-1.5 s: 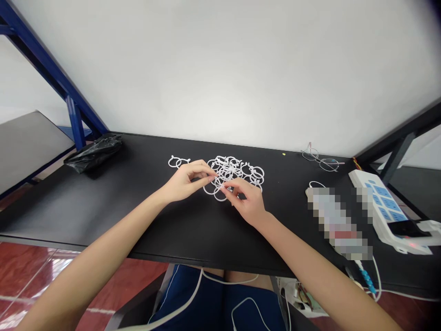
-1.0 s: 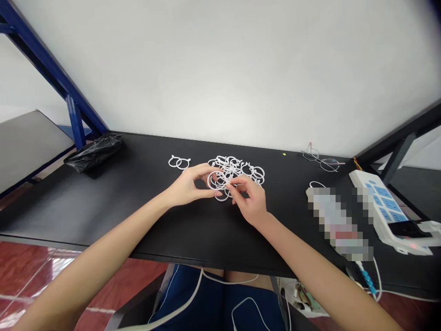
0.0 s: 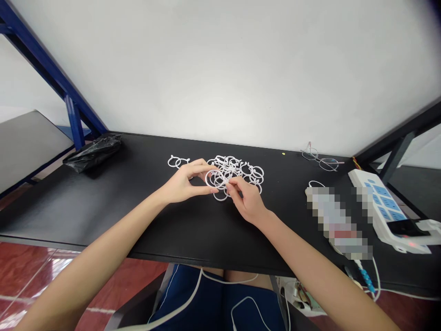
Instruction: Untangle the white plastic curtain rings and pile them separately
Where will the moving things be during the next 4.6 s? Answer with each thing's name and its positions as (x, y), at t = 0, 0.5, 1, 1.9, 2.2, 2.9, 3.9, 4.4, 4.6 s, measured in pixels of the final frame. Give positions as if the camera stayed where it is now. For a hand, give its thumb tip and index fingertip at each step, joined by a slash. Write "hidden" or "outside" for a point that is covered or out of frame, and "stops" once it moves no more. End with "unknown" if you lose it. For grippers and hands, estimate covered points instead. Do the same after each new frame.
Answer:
white plastic curtain ring: (215, 179) (213, 182) (214, 183) (214, 182) (214, 182) (213, 180) (189, 165) (192, 167) (197, 165)
left hand: (217, 190)/(221, 173) (215, 194)/(222, 176) (215, 193)/(223, 178) (215, 193)/(223, 178) (216, 193)/(222, 177) (215, 191)/(220, 176) (194, 167)/(188, 159) (191, 170)/(187, 163) (188, 168)/(189, 163)

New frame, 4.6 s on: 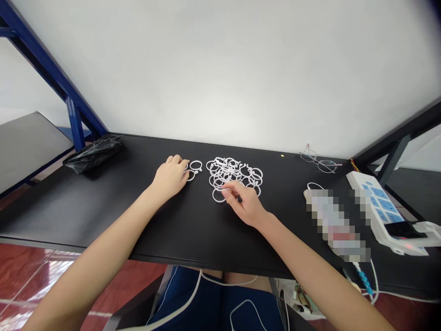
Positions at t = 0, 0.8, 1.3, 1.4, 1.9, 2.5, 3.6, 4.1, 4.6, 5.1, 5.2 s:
white plastic curtain ring: (219, 196) (219, 196) (219, 196) (219, 195) (220, 195) (221, 190) (214, 183) stops
left hand: (187, 170)/(188, 164) (208, 186)/(212, 186) (217, 205)/(217, 197) (218, 205)/(217, 198) (215, 202)/(216, 200) (218, 196)/(217, 195) (213, 176)/(217, 182) (216, 193)/(221, 177) (216, 194)/(221, 179) (217, 196)/(223, 182) (217, 196)/(224, 183)
right hand: (224, 192)/(222, 192) (224, 192)/(222, 192) (224, 191)/(222, 193) (224, 191)/(223, 192) (225, 191)/(222, 192) (230, 189)/(226, 188) (226, 189)/(225, 188) (227, 188)/(228, 187) (229, 189)/(228, 195) stops

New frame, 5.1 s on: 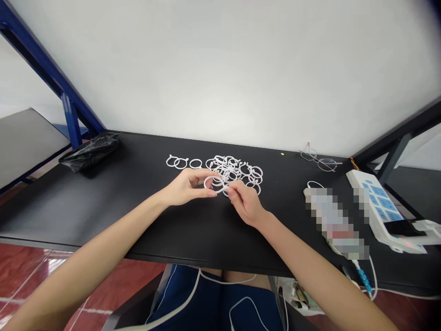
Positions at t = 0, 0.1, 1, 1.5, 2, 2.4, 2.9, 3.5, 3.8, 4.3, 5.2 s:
white plastic curtain ring: (214, 184) (215, 184) (216, 184) (191, 163) (179, 166) stops
left hand: (216, 195)/(223, 181) (217, 194)/(224, 182) (217, 192)/(224, 181) (198, 166)/(190, 156) (184, 167)/(178, 165) (188, 160)/(188, 157) (207, 181)/(210, 178) (210, 184)/(218, 181) (208, 182)/(217, 179) (210, 180)/(214, 178) (216, 189)/(215, 180)
right hand: (229, 190)/(228, 197) (230, 190)/(229, 197) (235, 186)/(236, 197) (236, 188)/(232, 195) (236, 189)/(231, 195) (237, 188)/(232, 195) (236, 188)/(231, 194) (235, 188)/(231, 195) (235, 189)/(231, 195) (230, 186)/(231, 178) (228, 185)/(227, 181)

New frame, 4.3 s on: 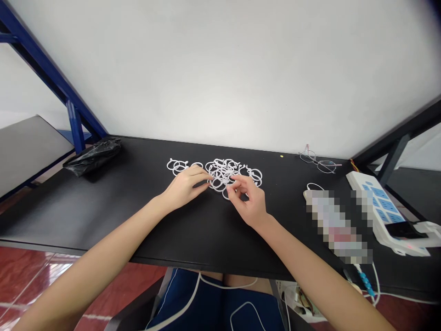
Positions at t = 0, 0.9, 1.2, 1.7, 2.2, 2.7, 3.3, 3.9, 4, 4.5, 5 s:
left hand: (210, 183)/(214, 181) (215, 192)/(215, 183) (215, 188)/(215, 180) (214, 187)/(214, 179) (214, 188)/(213, 182) (214, 187)/(212, 180) (215, 192)/(217, 176) stops
right hand: (229, 189)/(230, 181) (227, 188)/(226, 183) (226, 187)/(227, 182) (226, 189)/(228, 178) (229, 185)/(228, 185) (228, 187)/(229, 189) (226, 191)/(226, 191) (226, 191)/(227, 197) stops

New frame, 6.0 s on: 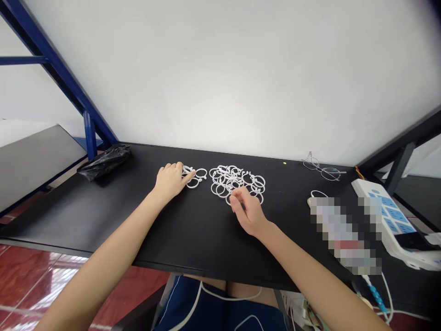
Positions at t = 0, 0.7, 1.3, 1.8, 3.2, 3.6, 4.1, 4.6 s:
left hand: (194, 171)/(182, 171) (198, 174)/(187, 166) (216, 195)/(220, 194) (215, 190)/(220, 193) (214, 183)/(218, 181) (215, 185)/(220, 181) (218, 193)/(224, 185) (221, 195)/(227, 189)
right hand: (231, 198)/(232, 203) (231, 198)/(231, 202) (232, 196)/(231, 200) (233, 194)/(233, 197) (228, 196)/(229, 189) (228, 196)/(228, 190) (232, 193)/(232, 198) (233, 195)/(233, 199)

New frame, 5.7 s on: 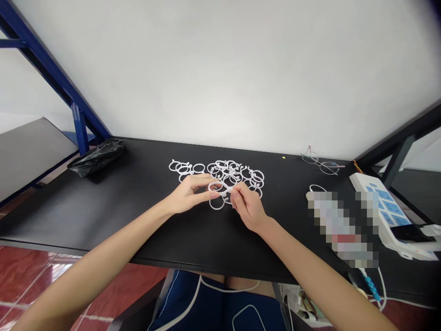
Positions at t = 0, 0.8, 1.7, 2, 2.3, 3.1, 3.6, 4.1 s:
white plastic curtain ring: (218, 187) (217, 187) (205, 178) (169, 167) (163, 179) stops
left hand: (218, 193)/(225, 188) (218, 192)/(224, 188) (206, 184)/(204, 177) (180, 172)/(165, 175) (173, 182)/(156, 185) (209, 171)/(216, 167) (217, 172)/(225, 171) (214, 172)/(226, 170)

